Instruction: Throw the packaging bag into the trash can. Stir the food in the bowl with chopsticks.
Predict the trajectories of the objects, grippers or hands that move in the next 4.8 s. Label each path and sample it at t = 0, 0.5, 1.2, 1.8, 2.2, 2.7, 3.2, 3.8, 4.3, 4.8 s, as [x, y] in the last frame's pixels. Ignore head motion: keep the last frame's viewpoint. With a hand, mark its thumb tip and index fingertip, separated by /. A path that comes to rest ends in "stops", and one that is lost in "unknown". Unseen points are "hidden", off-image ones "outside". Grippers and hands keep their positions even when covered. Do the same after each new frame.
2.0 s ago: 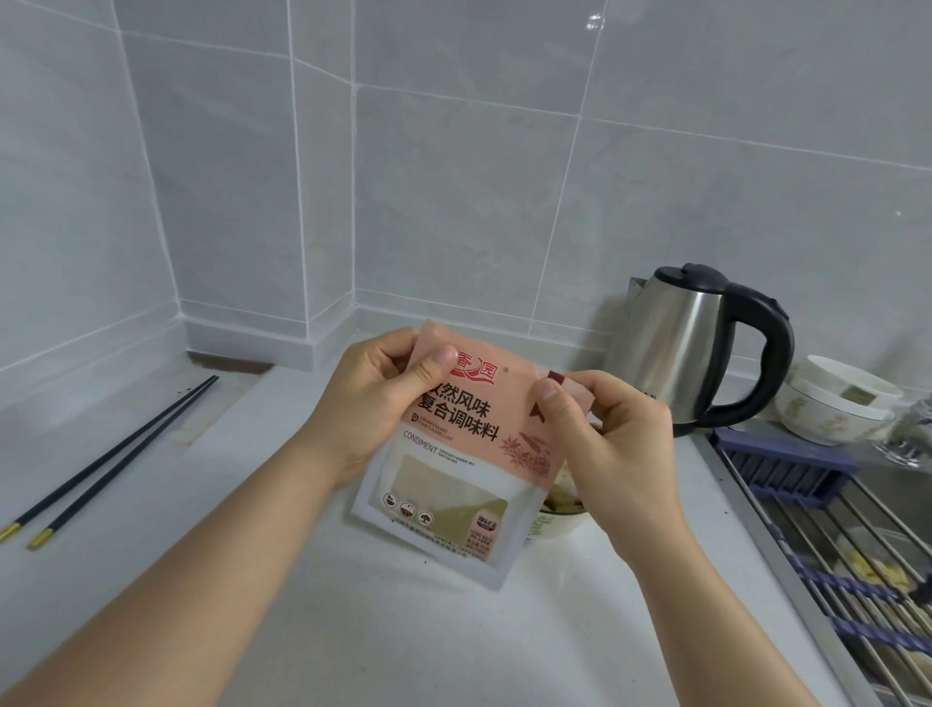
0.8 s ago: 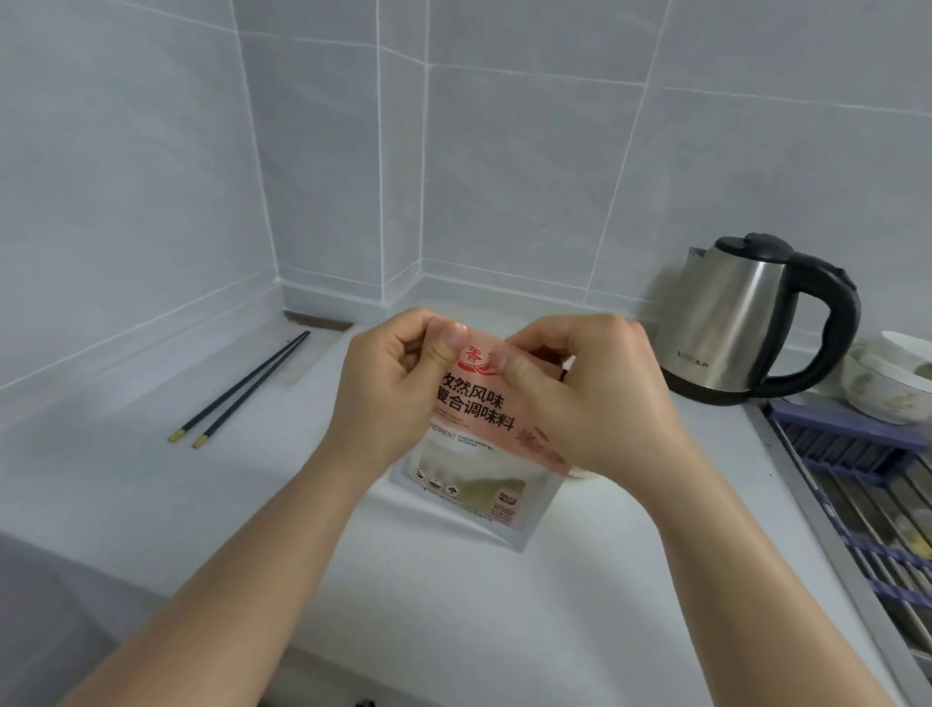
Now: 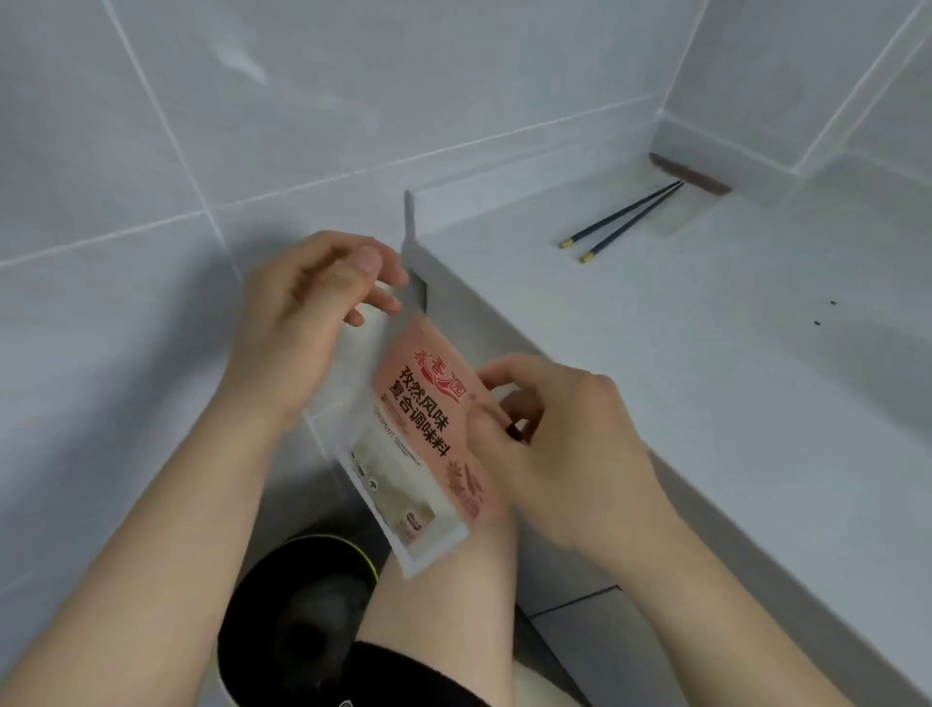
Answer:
pink and white seasoning packet: [422, 440] [329, 531] [324, 595] hidden hidden hidden hidden hidden hidden hidden
pair of black chopsticks with gold ends: [626, 220] [626, 220] [626, 220] [626, 220] [640, 223] outside outside outside outside outside
left hand: [373, 252]/[397, 262] [279, 489]/[263, 536] [333, 468]/[332, 520] [661, 224]/[634, 186] [606, 235]/[603, 244] outside outside outside outside outside
right hand: [475, 409]/[455, 398] [336, 519]/[344, 500] [435, 406]/[434, 464] outside outside outside outside outside outside outside

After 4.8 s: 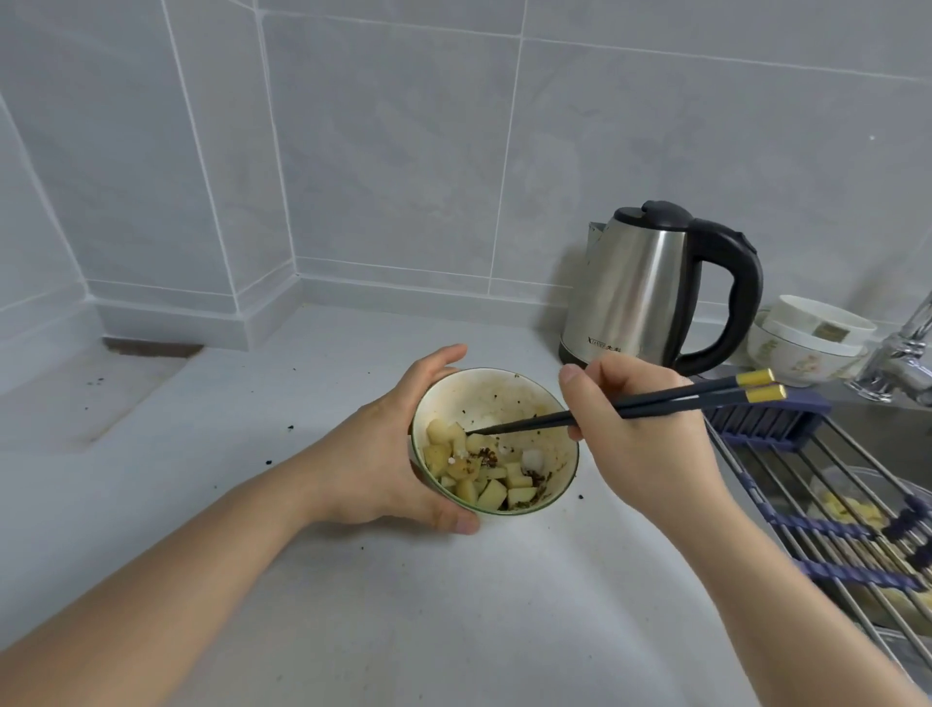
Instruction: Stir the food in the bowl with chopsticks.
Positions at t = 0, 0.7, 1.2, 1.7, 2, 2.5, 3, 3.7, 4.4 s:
pair of black chopsticks with gold ends: [629, 408] [682, 422] [703, 424] [697, 417] [678, 428] [711, 402] [712, 399] [663, 423] [687, 412]
right hand: [566, 364]/[583, 415] [591, 384]/[627, 434] [605, 396]/[647, 439] [605, 380]/[640, 425] [575, 393]/[611, 432] [625, 353]/[644, 411] [622, 363]/[650, 427] [575, 384]/[606, 436] [604, 374]/[628, 445]

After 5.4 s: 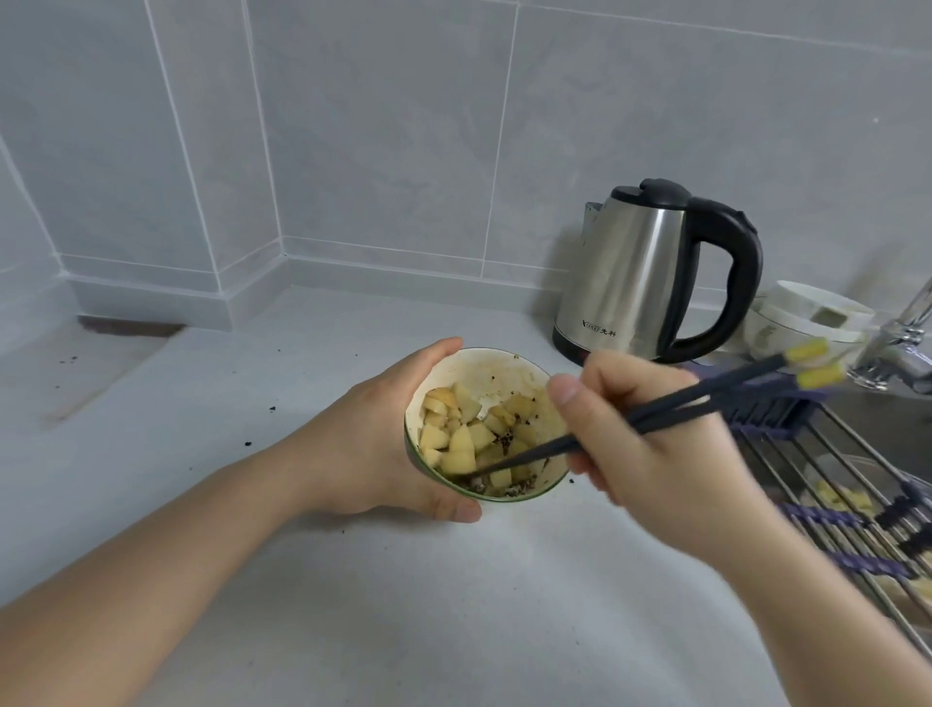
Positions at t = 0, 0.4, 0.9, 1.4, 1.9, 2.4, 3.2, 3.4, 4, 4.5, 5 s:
pair of black chopsticks with gold ends: [650, 417] [664, 407] [653, 411] [642, 423] [664, 403] [702, 385] [667, 402] [655, 406] [674, 396] [642, 418] [662, 406]
right hand: [559, 378]/[588, 439] [571, 371]/[597, 438] [569, 367]/[590, 432] [551, 373]/[572, 432] [584, 353]/[605, 408] [623, 336]/[640, 405] [588, 364]/[610, 429] [580, 352]/[593, 415] [602, 353]/[621, 420] [561, 372]/[582, 435] [577, 357]/[600, 413]

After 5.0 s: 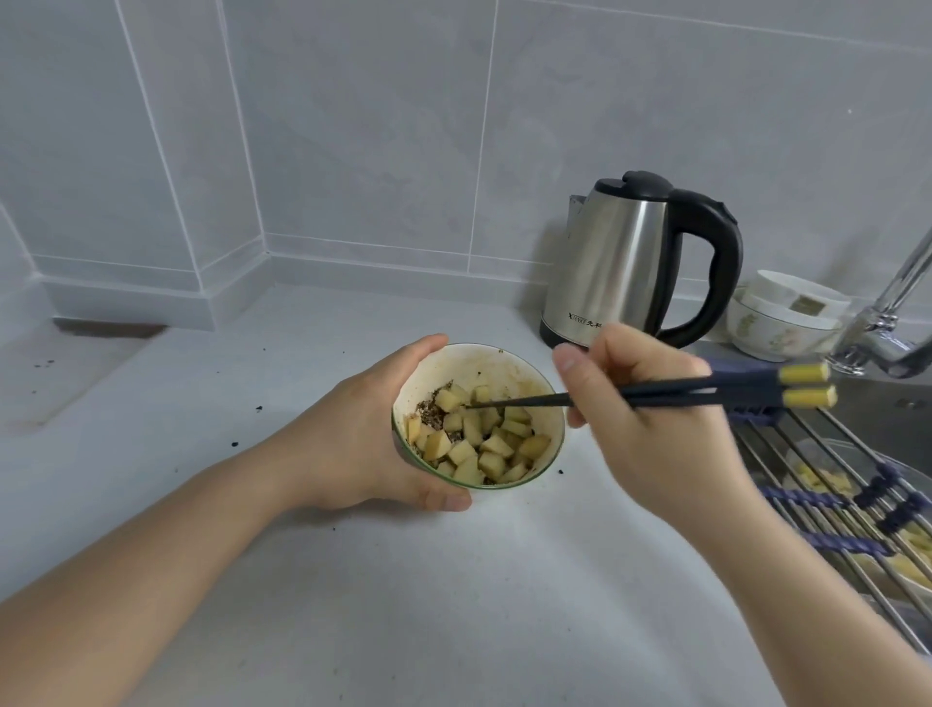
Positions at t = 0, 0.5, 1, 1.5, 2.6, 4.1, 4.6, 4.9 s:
pair of black chopsticks with gold ends: [647, 395] [711, 360] [653, 393] [636, 423] [643, 401] [711, 364] [623, 410] [659, 392]
right hand: [563, 349]/[586, 404] [637, 310]/[647, 379] [564, 347]/[584, 402] [515, 411]/[575, 438] [551, 373]/[593, 424] [625, 338]/[652, 401] [530, 370]/[563, 422] [569, 355]/[601, 420]

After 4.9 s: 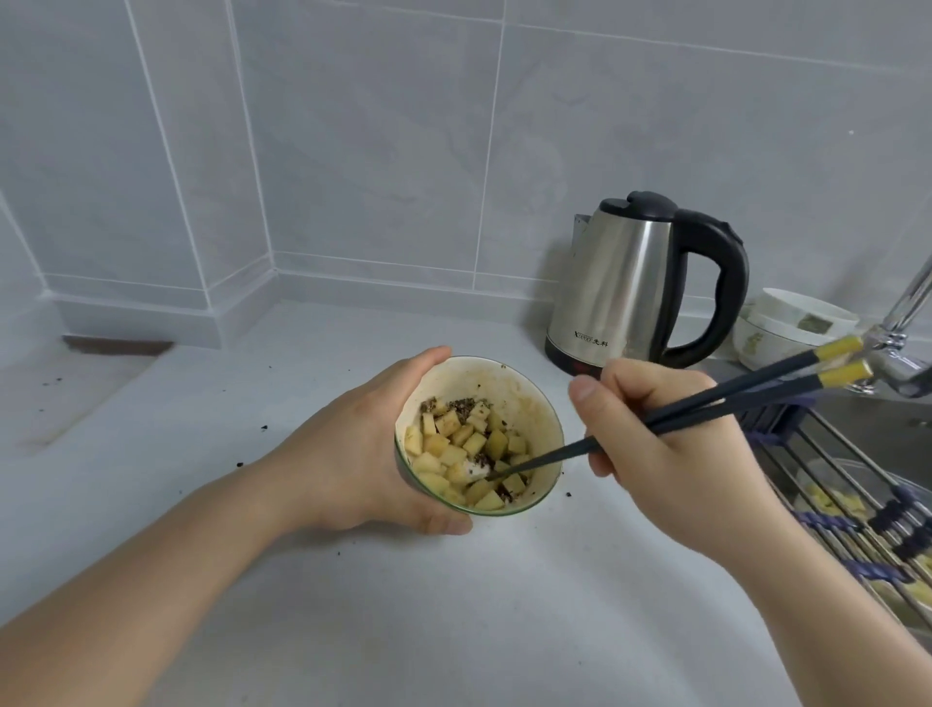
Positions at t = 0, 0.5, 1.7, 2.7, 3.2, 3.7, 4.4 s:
pair of black chopsticks with gold ends: [670, 417] [643, 431] [733, 398] [724, 399] [668, 428] [641, 442] [677, 452]
right hand: [577, 378]/[611, 445] [551, 389]/[581, 452] [662, 341]/[681, 424] [636, 348]/[668, 429] [577, 365]/[590, 422] [540, 388]/[571, 451] [549, 416]/[595, 461]

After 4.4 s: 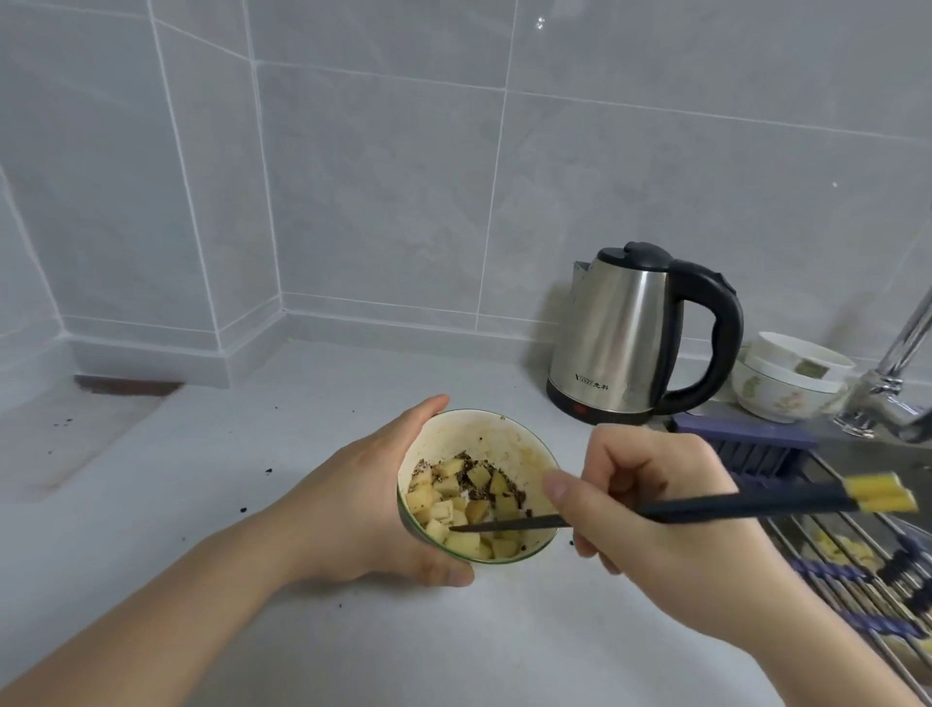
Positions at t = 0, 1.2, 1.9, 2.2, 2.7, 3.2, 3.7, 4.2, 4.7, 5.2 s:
pair of black chopsticks with gold ends: [677, 510] [705, 455] [682, 468] [661, 481] [655, 487] [657, 486] [637, 506] [662, 476] [684, 463] [643, 484]
right hand: [551, 470]/[597, 516] [614, 411]/[639, 479] [592, 428]/[624, 496] [564, 433]/[595, 496] [553, 439]/[585, 499] [555, 440]/[583, 501] [531, 464]/[567, 515] [567, 430]/[600, 490] [594, 412]/[615, 479] [558, 439]/[584, 499]

